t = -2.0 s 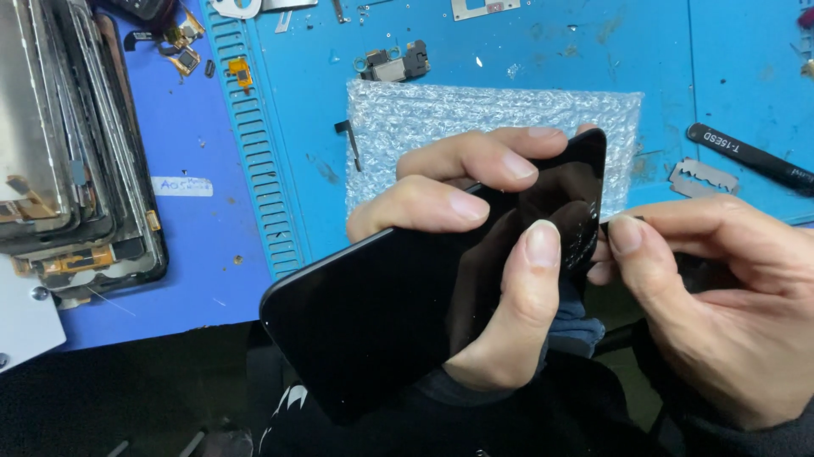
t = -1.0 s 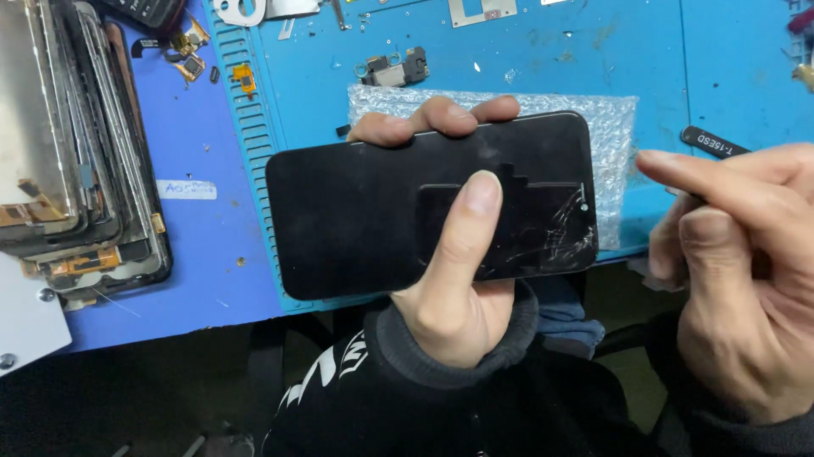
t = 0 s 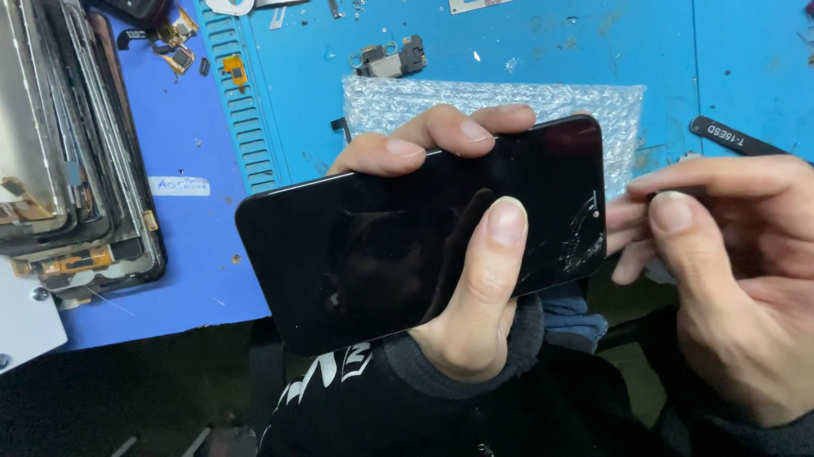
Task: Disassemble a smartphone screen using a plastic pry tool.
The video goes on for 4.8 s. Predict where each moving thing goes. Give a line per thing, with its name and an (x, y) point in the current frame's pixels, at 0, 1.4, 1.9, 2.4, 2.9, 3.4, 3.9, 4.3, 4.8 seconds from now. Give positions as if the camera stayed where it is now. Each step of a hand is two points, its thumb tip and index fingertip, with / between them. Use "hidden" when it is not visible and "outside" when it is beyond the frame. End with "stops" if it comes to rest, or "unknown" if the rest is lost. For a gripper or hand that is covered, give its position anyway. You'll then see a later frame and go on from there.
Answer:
black smartphone with cracked screen: (426, 234) (617, 416) (614, 407) (609, 406) (605, 406) (603, 405) (601, 409) stops
small black plastic pry tool: (680, 193) hidden hidden hidden hidden (688, 265) stops
left hand: (551, 257)/(480, 240) outside outside/(663, 453) outside/(653, 440) outside/(656, 446) outside/(651, 439) outside/(648, 442) outside/(647, 442) outside/(643, 444)
right hand: (655, 197)/(648, 179) (685, 282)/(666, 283) (674, 270)/(656, 274) (669, 270)/(658, 275) (666, 273)/(655, 274) stops

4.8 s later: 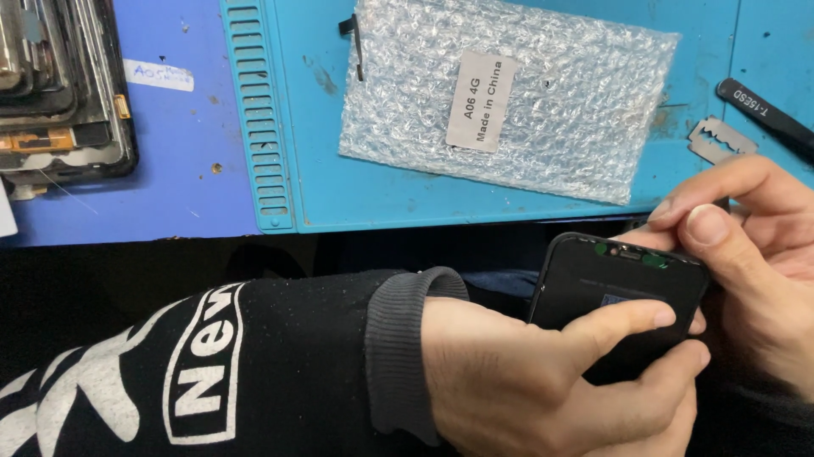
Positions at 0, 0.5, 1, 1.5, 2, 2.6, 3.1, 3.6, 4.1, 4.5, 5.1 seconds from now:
black smartphone with cracked screen: (605, 340) (595, 334) (587, 281) (428, 87) (426, 75) (420, 79) (420, 111) (511, 117) (562, 117) (490, 147) (526, 136)
small black plastic pry tool: (721, 203) (742, 191) (770, 175) (809, 153) (699, 114) (660, 112) (632, 118) (629, 120) (631, 116) (632, 112) hidden
left hand: (617, 432)/(651, 372) (599, 429)/(639, 380) (585, 397)/(637, 361) (524, 42)/outside (516, 21)/outside (519, 20)/outside (546, 22)/(442, 7) (610, 44)/(505, 37) (641, 57)/(550, 94) (613, 51)/(513, 54) (696, 49)/(583, 28)
right hand: (696, 212)/(680, 216) (738, 196)/(712, 195) outside/(705, 203) (805, 151)/(720, 138) (700, 106)/(679, 105) (676, 102)/(655, 114) (650, 111)/(642, 118) (648, 120)/(640, 122) (649, 110)/(647, 107) (650, 107)/(647, 106) (678, 109)/(675, 105)

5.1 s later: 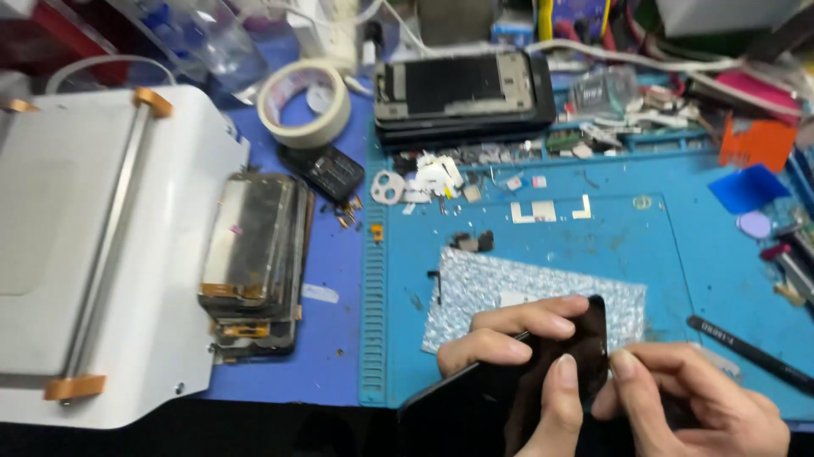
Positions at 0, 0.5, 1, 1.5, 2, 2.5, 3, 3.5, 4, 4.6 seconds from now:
black smartphone with cracked screen: (509, 387) (504, 394) (487, 379) (478, 350) (552, 416) (605, 377) (595, 361) stops
small black plastic pry tool: hidden hidden hidden (605, 353) (682, 377) (776, 406) (775, 402) outside outside outside
left hand: (570, 360)/(515, 357) (567, 361)/(514, 320) (539, 357)/(485, 326) (518, 341)/(470, 317) (612, 426)/(536, 319) outside outside outside outside outside
right hand: (624, 355)/(623, 351) (621, 360)/(620, 356) (625, 373)/(607, 355) (600, 358)/(605, 347) (692, 401)/(681, 383) (723, 386)/(710, 393) (710, 393)/(717, 378) outside/(624, 429) outside outside

